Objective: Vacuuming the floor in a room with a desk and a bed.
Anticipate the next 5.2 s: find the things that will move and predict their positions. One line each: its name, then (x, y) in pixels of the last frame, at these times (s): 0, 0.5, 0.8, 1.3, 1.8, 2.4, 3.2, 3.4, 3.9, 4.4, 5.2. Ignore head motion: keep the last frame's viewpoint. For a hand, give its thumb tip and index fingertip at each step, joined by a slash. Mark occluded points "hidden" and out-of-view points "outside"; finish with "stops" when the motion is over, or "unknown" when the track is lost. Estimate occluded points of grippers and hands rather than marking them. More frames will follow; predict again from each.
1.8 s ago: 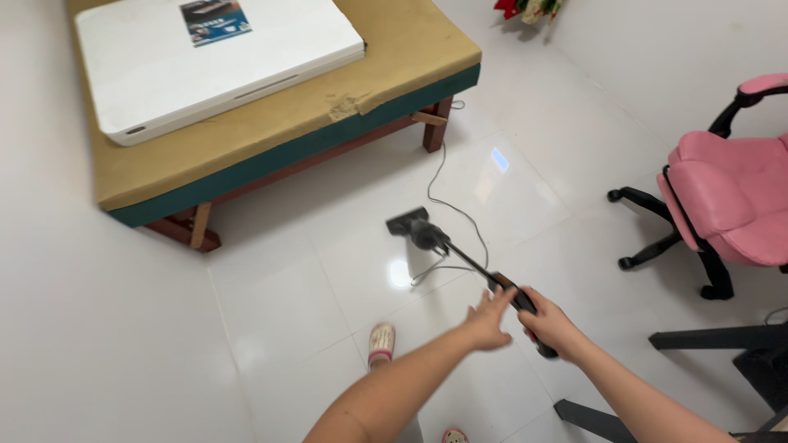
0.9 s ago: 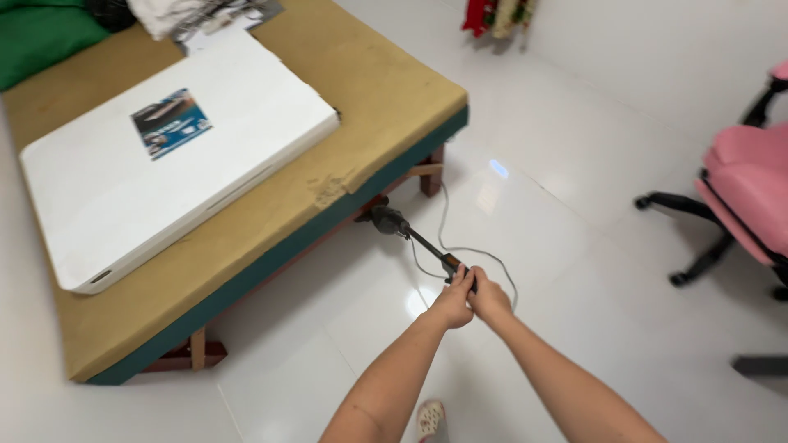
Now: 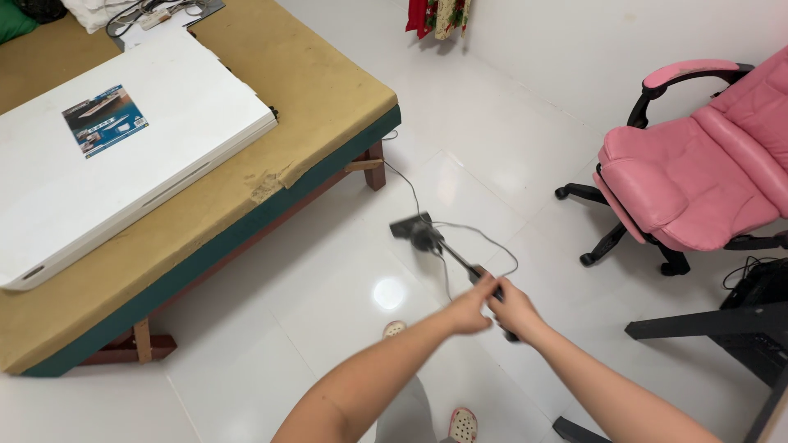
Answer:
black corded stick vacuum: (453, 253) (454, 204) (497, 248) (508, 226) (485, 184) (604, 239) (626, 210) (633, 230) (546, 184) (451, 95) (445, 85)
left hand: (488, 321)/(497, 276) (470, 248)/(505, 211) (558, 279)/(575, 235) (570, 255)/(584, 236) (515, 222)/(523, 195) (670, 287)/(678, 265) (638, 273)/(655, 257) (661, 288)/(677, 271) (579, 225)/(587, 207) (470, 138)/(470, 108) (480, 115)/(476, 97)
right hand: (488, 298)/(490, 288) (502, 236)/(504, 224) (576, 256)/(575, 248) (583, 245)/(583, 236) (527, 216)/(531, 209) (707, 284)/(709, 288) (652, 265)/(654, 275) (689, 288)/(692, 290) (603, 221)/(608, 222) (474, 124)/(479, 127) (485, 100)/(490, 102)

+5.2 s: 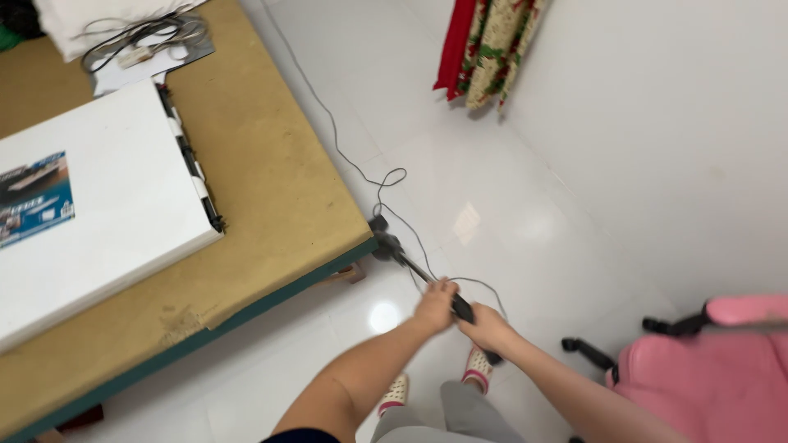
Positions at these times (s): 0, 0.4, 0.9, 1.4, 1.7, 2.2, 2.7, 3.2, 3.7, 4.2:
black corded stick vacuum: (417, 268) (447, 241) (404, 202) (393, 169) (449, 125) (481, 80) (372, 100) (358, 79) (451, 13) (371, 30)
left hand: (455, 318)/(456, 290) (495, 267)/(492, 244) (450, 225)/(442, 202) (431, 196)/(412, 171) (497, 148)/(476, 119) (534, 80)/(517, 68) (427, 116)/(412, 93) (408, 97)/(389, 72) (500, 0)/outside (407, 32)/(404, 21)
right hand: (458, 320)/(467, 320) (503, 266)/(509, 269) (458, 220)/(458, 216) (449, 177)/(450, 171) (518, 111)/(515, 110) (556, 52)/(548, 56) (423, 107)/(421, 105) (406, 80)/(405, 76) outside (415, 22)/(414, 22)

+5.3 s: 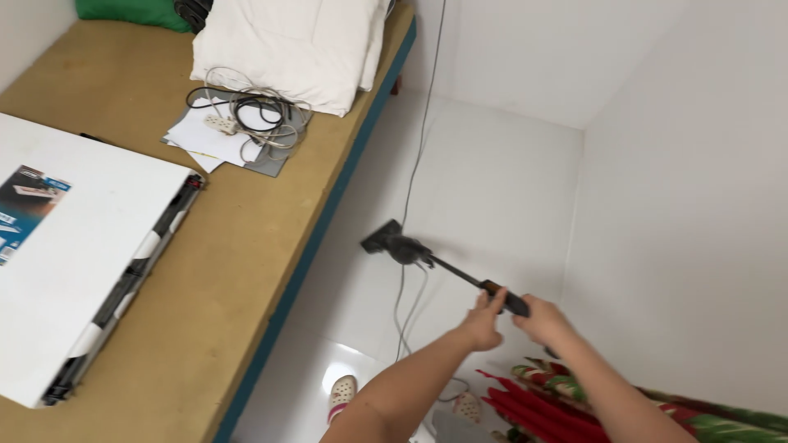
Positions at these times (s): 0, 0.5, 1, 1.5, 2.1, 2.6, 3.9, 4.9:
black corded stick vacuum: (457, 272) (464, 236) (384, 204) (413, 163) (540, 121) (432, 115) (505, 33) (499, 45)
left hand: (497, 338)/(503, 285) (517, 293)/(508, 243) (414, 258)/(421, 227) (435, 213)/(444, 176) (588, 158)/(580, 123) (469, 145)/(450, 127) (560, 46)/(532, 51) (526, 68)/(511, 60)
right hand: (515, 318)/(518, 308) (529, 268)/(528, 262) (413, 244)/(418, 241) (457, 189)/(465, 184) (611, 125)/(607, 126) (473, 136)/(471, 131) (553, 39)/(556, 44) (547, 58)/(549, 61)

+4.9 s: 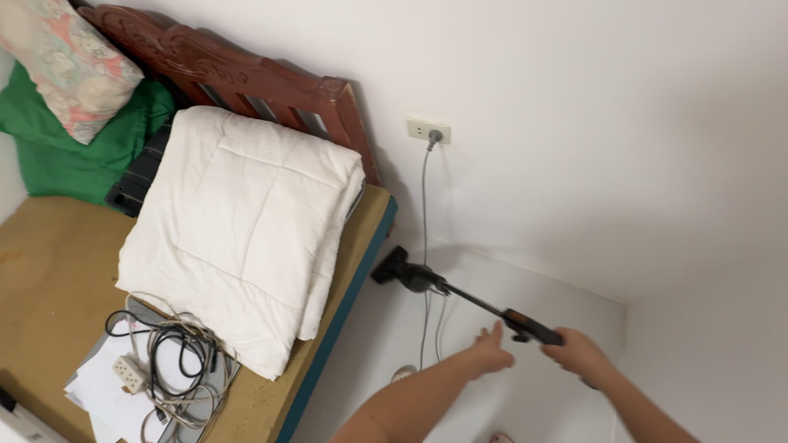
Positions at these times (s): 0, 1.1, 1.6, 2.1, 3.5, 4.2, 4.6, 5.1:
black corded stick vacuum: (477, 302) (429, 196) (456, 290) (396, 291) outside outside outside outside
left hand: (510, 364)/(494, 321) (463, 242)/(432, 209) (511, 329)/(497, 281) (437, 346)/(407, 313) outside outside outside outside
right hand: (543, 348)/(547, 346) (474, 195)/(483, 198) (530, 316)/(542, 320) (453, 300)/(460, 302) outside outside outside outside

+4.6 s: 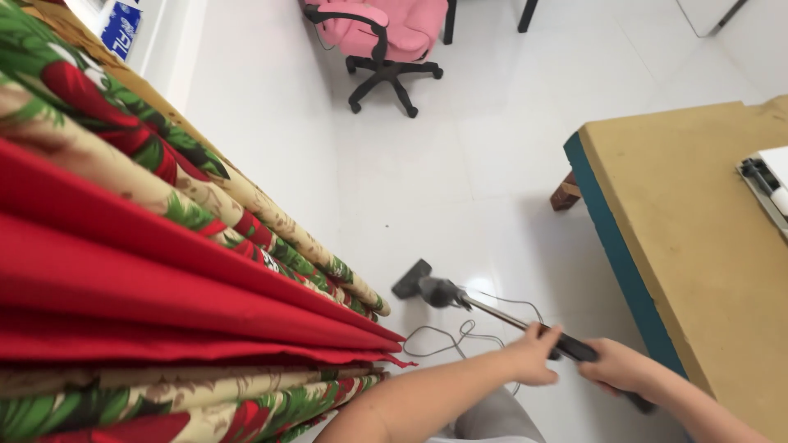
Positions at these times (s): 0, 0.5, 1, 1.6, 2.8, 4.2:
black corded stick vacuum: (499, 314) (410, 242) (445, 233) (430, 211) (425, 150) (459, 399)
red and cream floral curtains: (154, 258) (154, 258) (147, 301) (145, 295) (250, 338) outside
left hand: (552, 378)/(555, 322) (444, 291)/(438, 249) (351, 293)/(335, 271) (309, 249)/(300, 240) (375, 287)/(344, 295) outside
right hand: (585, 372)/(578, 367) (446, 286)/(456, 290) (509, 231)/(509, 232) (485, 186)/(489, 187) (466, 118)/(466, 119) (499, 429)/(504, 426)

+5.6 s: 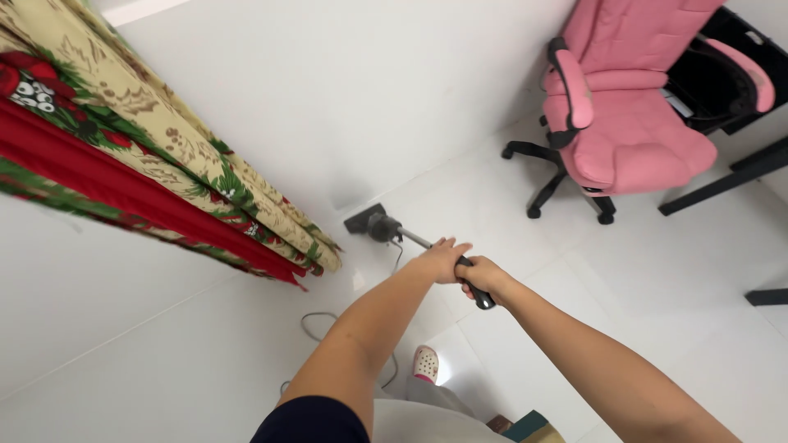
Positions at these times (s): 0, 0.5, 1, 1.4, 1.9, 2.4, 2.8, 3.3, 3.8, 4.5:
black corded stick vacuum: (416, 239) (432, 214) (413, 163) (483, 164) (570, 151) (540, 145) (529, 104) (587, 76) (613, 116) (549, 129)
left hand: (461, 281)/(471, 237) (477, 243)/(479, 233) (453, 185)/(456, 173) (528, 191)/(532, 177) (615, 184)/(617, 176) (584, 172)/(582, 159) (573, 120)/(573, 110) (632, 95)/(637, 84) (673, 128)/(664, 117) (573, 156)/(575, 141)
right hand: (457, 270)/(459, 276) (472, 236)/(478, 244) (451, 175)/(455, 181) (534, 181)/(539, 186) (624, 174)/(630, 183) (595, 157)/(600, 162) (576, 110)/(582, 115) (643, 77)/(647, 83) (687, 111)/(691, 111) (588, 143)/(593, 148)

